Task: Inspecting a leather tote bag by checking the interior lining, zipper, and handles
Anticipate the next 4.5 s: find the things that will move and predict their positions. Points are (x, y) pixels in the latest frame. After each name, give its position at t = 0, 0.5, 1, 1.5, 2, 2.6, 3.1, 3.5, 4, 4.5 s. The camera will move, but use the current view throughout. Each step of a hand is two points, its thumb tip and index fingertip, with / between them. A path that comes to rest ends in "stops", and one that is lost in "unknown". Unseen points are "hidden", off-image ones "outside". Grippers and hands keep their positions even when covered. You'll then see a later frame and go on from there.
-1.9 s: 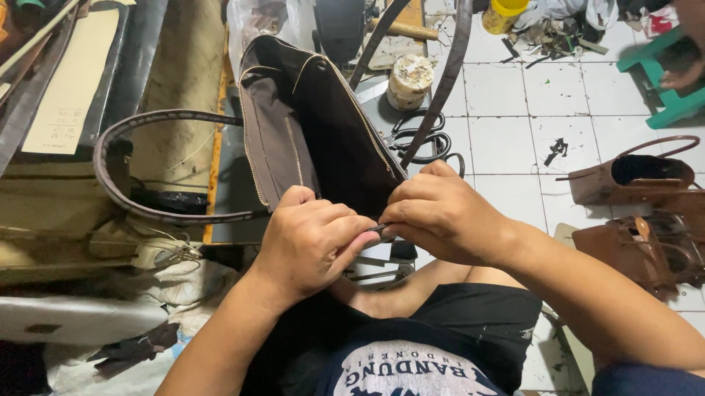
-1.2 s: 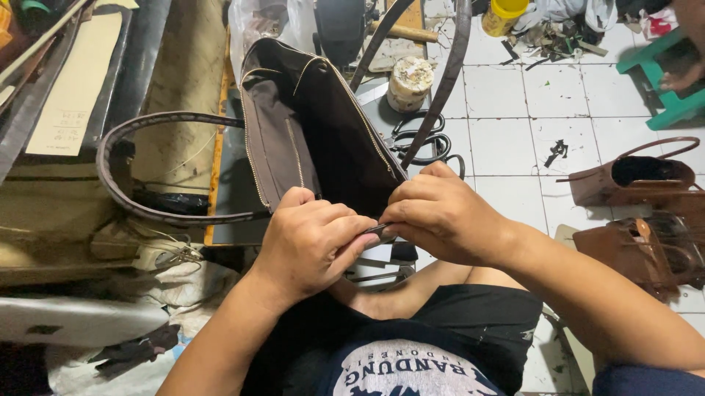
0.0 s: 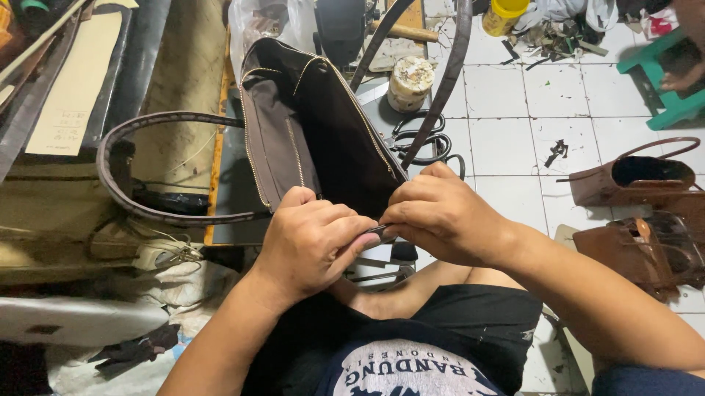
left hand: (376, 231)/(372, 227) (375, 233)/(371, 229) (374, 233)/(371, 227) (375, 234)/(372, 229) (374, 234)/(371, 227) (376, 237)/(371, 229) (365, 236)/(359, 223) (368, 234)/(364, 222) (347, 233)/(337, 222) (337, 235)/(329, 224)
right hand: (382, 228)/(380, 223) (383, 230)/(380, 224) (398, 227)/(404, 160) (396, 224)/(388, 213) (390, 223)/(382, 218) (389, 225)/(384, 222) (388, 222)/(382, 217) stops

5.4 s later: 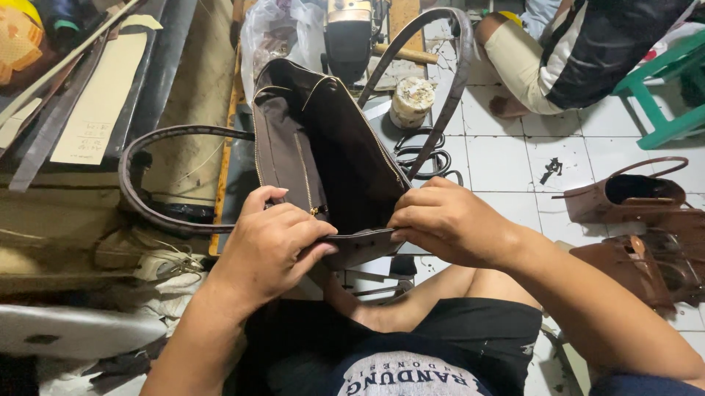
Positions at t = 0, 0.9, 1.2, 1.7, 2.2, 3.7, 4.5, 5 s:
right hand: (392, 231)/(391, 226) (393, 229)/(391, 226) (393, 228)/(391, 224) (394, 228)/(395, 223) (396, 227)/(393, 224) (394, 229)/(394, 225) (498, 111)/(581, 25) (435, 169)/(427, 158)

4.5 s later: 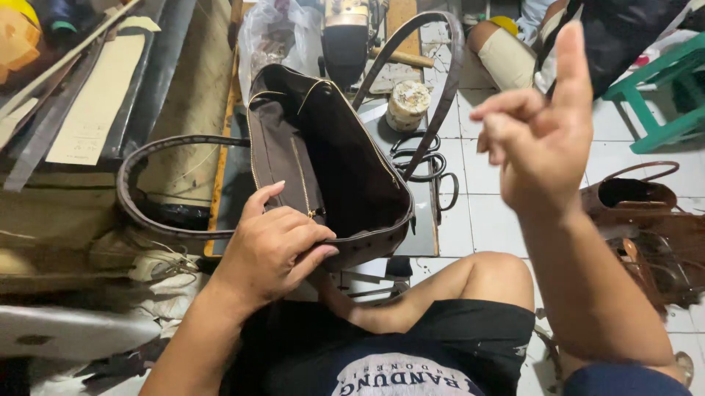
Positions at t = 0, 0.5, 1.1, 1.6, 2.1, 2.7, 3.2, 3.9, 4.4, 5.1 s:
left hand: (334, 246)/(330, 240) (341, 247)/(332, 235) (352, 242)/(348, 237) (359, 240)/(352, 240) (363, 245)/(356, 241) (338, 244)/(333, 238) (338, 241)/(335, 234) (334, 247)/(330, 234) stops
right hand: (493, 115)/(574, 31) (430, 171)/(423, 160) (381, 231)/(366, 221) (371, 242)/(384, 239) (376, 243)/(383, 240) (376, 236)/(382, 233) stops

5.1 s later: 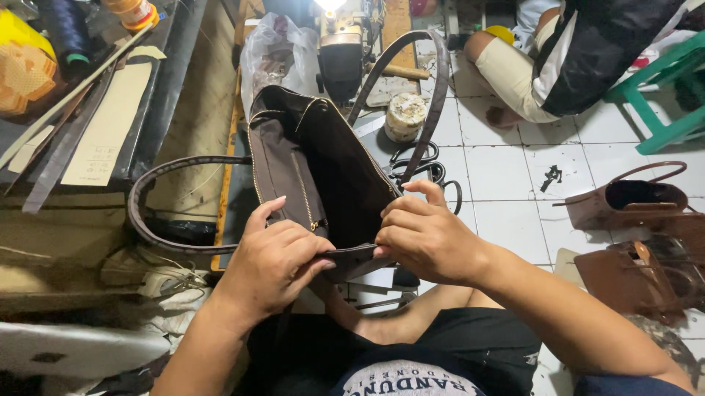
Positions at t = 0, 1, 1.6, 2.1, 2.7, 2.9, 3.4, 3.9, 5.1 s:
left hand: (332, 259)/(327, 249) (331, 259)/(329, 251) (360, 262)/(354, 260) (368, 260)/(355, 259) (342, 253)/(334, 250) (341, 264)/(327, 240) (333, 250)/(327, 251) (336, 250)/(331, 247) (347, 251)/(332, 243)
right hand: (375, 246)/(379, 244) (373, 247)/(380, 243) (373, 254)/(379, 251) (375, 257)/(383, 249) (382, 239)/(391, 234) (399, 252)/(395, 214) (395, 231)/(397, 228) (396, 230)/(396, 227) (399, 231)/(393, 223)

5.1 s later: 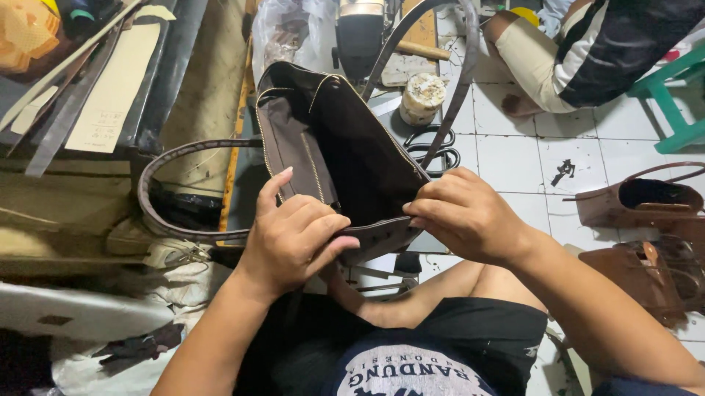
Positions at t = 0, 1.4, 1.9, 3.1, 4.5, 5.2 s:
right hand: (413, 218)/(408, 209) (397, 216)/(403, 216) (401, 217)/(405, 217) (398, 219)/(402, 217) (378, 236)/(375, 222) (358, 234)/(366, 229)

